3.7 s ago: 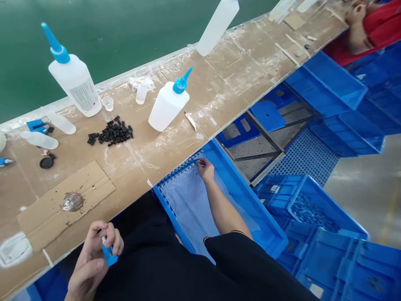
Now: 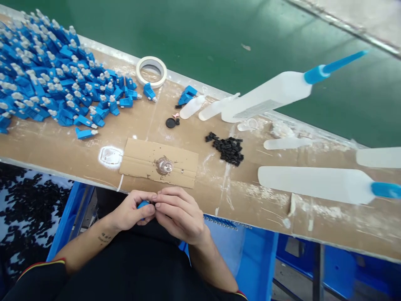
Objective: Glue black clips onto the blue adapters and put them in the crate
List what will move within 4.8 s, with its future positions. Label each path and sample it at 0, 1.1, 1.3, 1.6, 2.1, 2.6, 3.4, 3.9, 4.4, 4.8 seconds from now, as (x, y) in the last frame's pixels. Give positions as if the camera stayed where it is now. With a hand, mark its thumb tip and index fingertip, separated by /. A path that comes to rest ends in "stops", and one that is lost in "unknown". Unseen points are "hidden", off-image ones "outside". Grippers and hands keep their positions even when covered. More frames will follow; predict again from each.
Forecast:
white glue bottle with blue nozzle: (318, 185) (237, 179) (222, 176) (222, 175) (264, 176) (311, 191) stops
blue adapter with white tip: (143, 205) hidden hidden (108, 175) (105, 176) (125, 195) (147, 203) (134, 194) (132, 192) (151, 184)
small black clip: (154, 204) hidden hidden (114, 168) (111, 168) (134, 190) (163, 202) (171, 170) (168, 169) (183, 180)
right hand: (153, 212)/(147, 208) (237, 184)/(254, 181) (229, 181)/(236, 176) (232, 178)/(234, 173) (227, 181)/(267, 177) (260, 182)/(302, 195) (161, 208)/(171, 212) (173, 175)/(178, 166) (170, 172)/(173, 164) (182, 186)/(205, 177)

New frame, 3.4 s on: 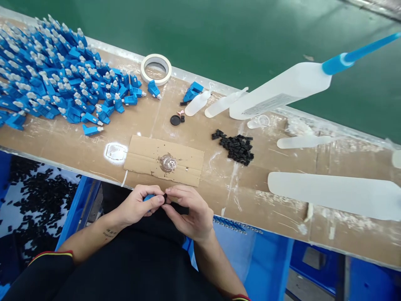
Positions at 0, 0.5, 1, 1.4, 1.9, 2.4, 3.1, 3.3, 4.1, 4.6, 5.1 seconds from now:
blue adapter with white tip: (150, 197) (137, 188) (135, 186) (155, 179) (163, 181) (164, 181) (163, 187) (164, 186) (157, 188) (157, 193) (152, 187)
small black clip: (165, 197) (175, 166) (172, 165) (187, 176) (175, 184) (172, 183) (169, 189) (168, 188) (185, 195) (161, 191) (156, 184)
left hand: (167, 197)/(165, 206) (140, 194)/(144, 175) (137, 193)/(141, 168) (154, 185)/(159, 167) (165, 190)/(170, 169) (168, 191)/(171, 171) (167, 200)/(172, 177) (167, 198)/(171, 176) (167, 198)/(159, 181) (164, 195)/(151, 194) (164, 194)/(154, 179)
right hand: (164, 203)/(173, 206) (177, 171)/(182, 162) (174, 169)/(177, 160) (185, 182)/(209, 173) (175, 189)/(197, 183) (173, 190)/(179, 185) (173, 190)/(170, 187) (173, 191)/(167, 186) (179, 199)/(213, 188) (158, 198)/(182, 190) (152, 210)/(156, 185)

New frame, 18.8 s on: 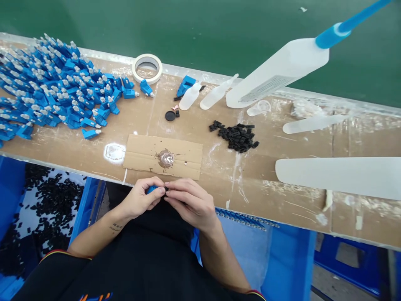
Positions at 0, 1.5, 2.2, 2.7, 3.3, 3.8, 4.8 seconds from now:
blue adapter with white tip: (153, 190) (127, 177) (160, 181) (156, 180) (157, 184) (166, 199) (180, 216)
small black clip: (165, 190) (179, 164) (170, 183) (162, 180) (163, 184) hidden hidden
left hand: (168, 187)/(164, 194) (130, 178)/(126, 176) (157, 170)/(165, 175) (153, 172)/(161, 175) (163, 189)/(164, 184) (168, 209)/(175, 197) (180, 215)/(186, 211)
right hand: (166, 196)/(162, 197) (175, 170)/(187, 165) (167, 189)/(171, 188) (161, 187)/(158, 186) (165, 190)/(159, 191) (167, 204)/(166, 188) (192, 215)/(182, 211)

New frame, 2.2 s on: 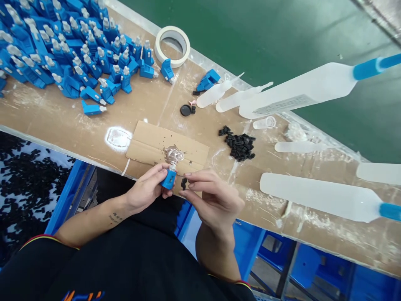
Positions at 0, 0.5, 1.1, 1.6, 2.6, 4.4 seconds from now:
blue adapter with white tip: (170, 178) (167, 177) (169, 181) (177, 199) (179, 214) hidden
small black clip: (184, 183) (173, 178) (176, 183) hidden hidden hidden
left hand: (172, 166)/(174, 172) (168, 168)/(171, 171) (179, 189)/(176, 183) (177, 209)/(183, 196) (178, 212)/(184, 209) (164, 189)/(156, 191)
right hand: (178, 188)/(186, 188) (170, 184)/(171, 184) (174, 188)/(171, 190) (180, 205)/(181, 188) (194, 216)/(180, 208) (287, 239)/(276, 231)

